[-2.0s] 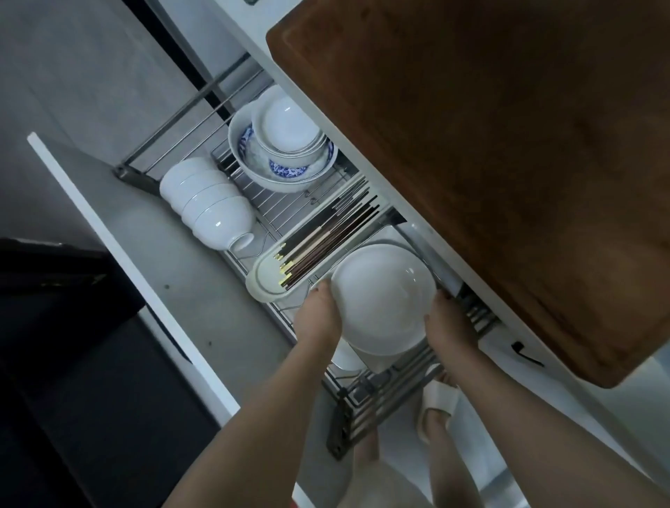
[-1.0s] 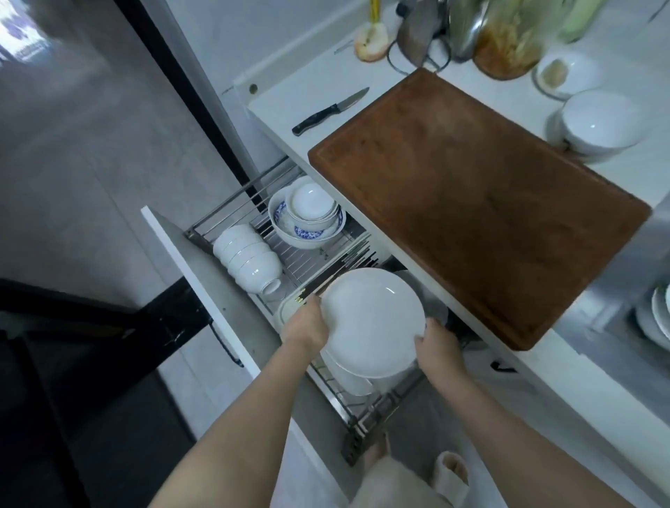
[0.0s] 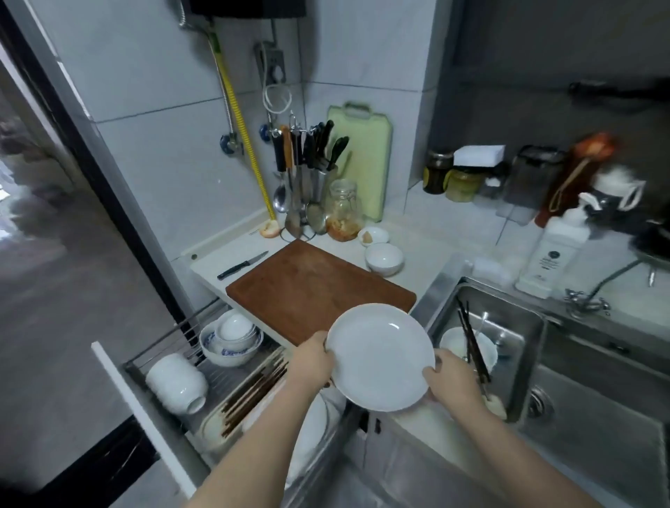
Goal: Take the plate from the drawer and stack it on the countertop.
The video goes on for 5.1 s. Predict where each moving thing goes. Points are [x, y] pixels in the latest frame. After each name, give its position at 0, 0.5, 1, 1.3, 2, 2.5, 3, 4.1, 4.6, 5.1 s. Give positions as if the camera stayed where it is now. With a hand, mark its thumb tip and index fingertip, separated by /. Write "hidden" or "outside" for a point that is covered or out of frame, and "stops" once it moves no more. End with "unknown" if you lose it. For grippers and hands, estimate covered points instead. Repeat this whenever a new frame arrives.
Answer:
round white plate: [380, 357] [563, 384] outside outside outside outside outside outside stops
left hand: [325, 349]/[335, 339] [487, 360]/[498, 347] [645, 392]/[659, 389] outside outside outside outside [579, 400]/[559, 395] [404, 367]/[394, 367] [298, 396]/[288, 409]
right hand: [429, 369]/[426, 362] [622, 429]/[611, 414] outside outside outside outside outside [658, 432]/[661, 430] [427, 366]/[433, 364] [317, 388]/[318, 383]

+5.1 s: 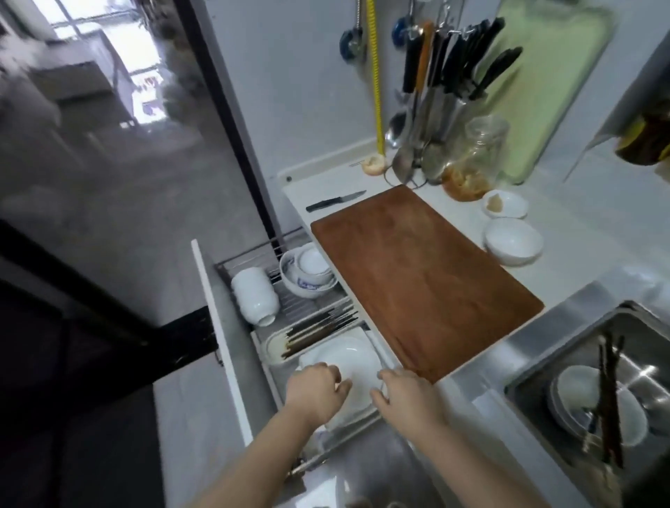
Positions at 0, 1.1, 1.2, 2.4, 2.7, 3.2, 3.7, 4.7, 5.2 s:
round white plate: [347, 371] [343, 371] [343, 372] [323, 320] [386, 332] [607, 486] outside hidden hidden
left hand: [351, 377]/[337, 382] [317, 365]/[313, 350] [314, 367]/[313, 349] [279, 306]/[289, 295] [330, 307]/[341, 293] [521, 412]/[521, 394] outside unknown
right hand: [374, 381]/[377, 371] [359, 377]/[374, 378] [366, 380]/[376, 381] [363, 339]/[369, 331] [438, 359]/[443, 347] outside outside unknown

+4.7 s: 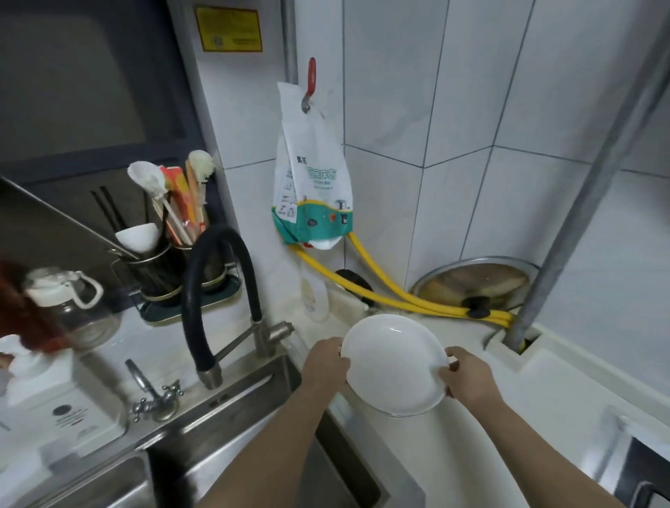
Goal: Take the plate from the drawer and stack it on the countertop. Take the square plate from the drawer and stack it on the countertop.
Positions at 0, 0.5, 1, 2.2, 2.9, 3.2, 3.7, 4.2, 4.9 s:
left hand: [345, 357]/[349, 352] [356, 353]/[359, 349] [353, 356]/[359, 349] [294, 449]/[282, 450] outside unknown
right hand: [443, 371]/[439, 357] [444, 360]/[440, 348] [441, 363]/[435, 352] [325, 417]/[325, 400] outside unknown

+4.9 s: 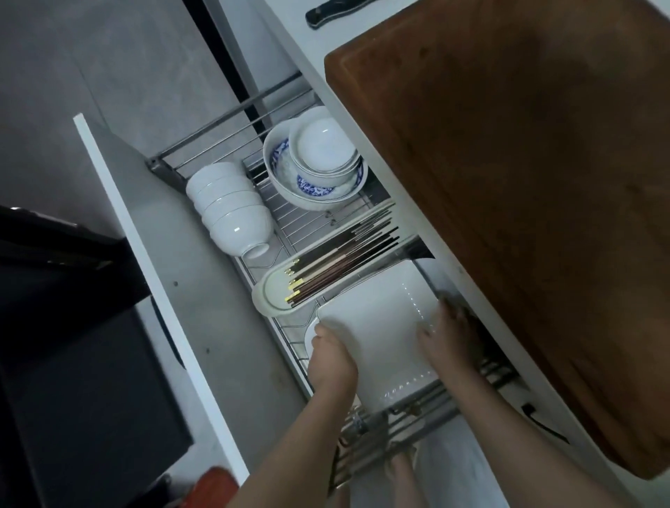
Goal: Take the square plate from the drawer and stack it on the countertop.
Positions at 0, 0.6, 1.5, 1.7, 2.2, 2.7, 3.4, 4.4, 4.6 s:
square white plate: [381, 334] [370, 343] [466, 320] outside outside hidden hidden outside outside
left hand: [330, 348]/[319, 329] [300, 339]/[296, 314] [294, 244]/[312, 202] [556, 267]/[543, 222] unknown
right hand: [423, 321]/[441, 289] [438, 345]/[441, 323] [643, 386]/outside outside unknown

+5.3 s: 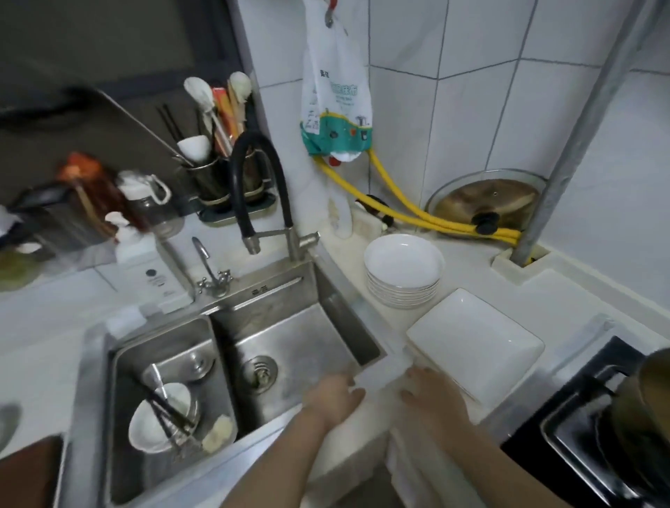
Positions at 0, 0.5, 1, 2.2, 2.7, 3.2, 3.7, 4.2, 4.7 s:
left hand: [361, 386]/[352, 381] outside outside outside outside outside outside outside outside
right hand: [402, 383]/[406, 376] [264, 497]/[270, 471] outside outside outside outside outside outside outside

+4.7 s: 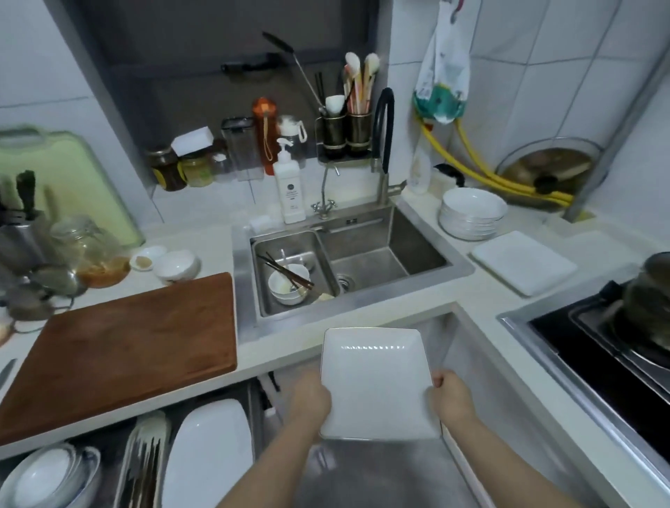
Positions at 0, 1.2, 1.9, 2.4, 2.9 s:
square white plate: [378, 383] [519, 257] [528, 260] stops
left hand: [311, 388]/[320, 386] [472, 230]/[482, 235] [488, 235]/[491, 237] [480, 237]/[489, 238] [488, 237]/[491, 238]
right hand: [438, 395]/[432, 389] [558, 289]/[559, 285] [558, 289]/[561, 287] [555, 288]/[554, 285] [554, 284]/[553, 280]

